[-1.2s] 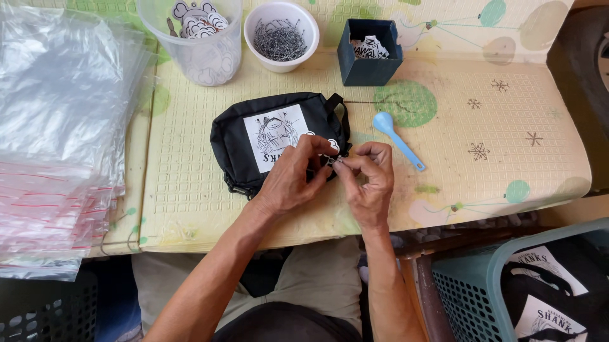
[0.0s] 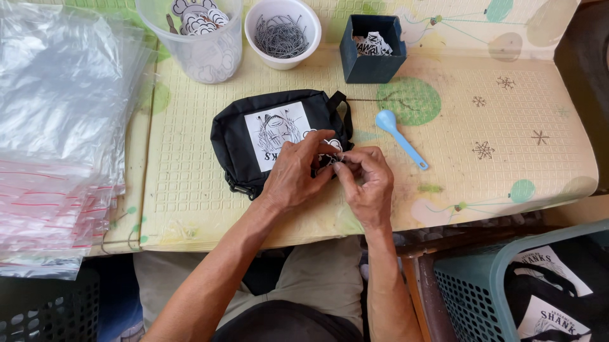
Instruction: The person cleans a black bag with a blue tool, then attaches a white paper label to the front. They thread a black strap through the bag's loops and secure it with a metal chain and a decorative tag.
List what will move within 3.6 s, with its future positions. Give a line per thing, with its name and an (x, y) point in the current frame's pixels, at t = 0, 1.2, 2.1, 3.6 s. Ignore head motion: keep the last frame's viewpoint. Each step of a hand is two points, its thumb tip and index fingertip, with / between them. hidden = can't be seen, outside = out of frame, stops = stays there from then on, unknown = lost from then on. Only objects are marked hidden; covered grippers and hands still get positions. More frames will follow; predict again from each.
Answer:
left hand: (332, 171)/(334, 134) (332, 170)/(332, 167) stops
right hand: (338, 164)/(341, 156) (340, 161)/(340, 163) (341, 171)/(339, 173) (346, 167)/(343, 172)

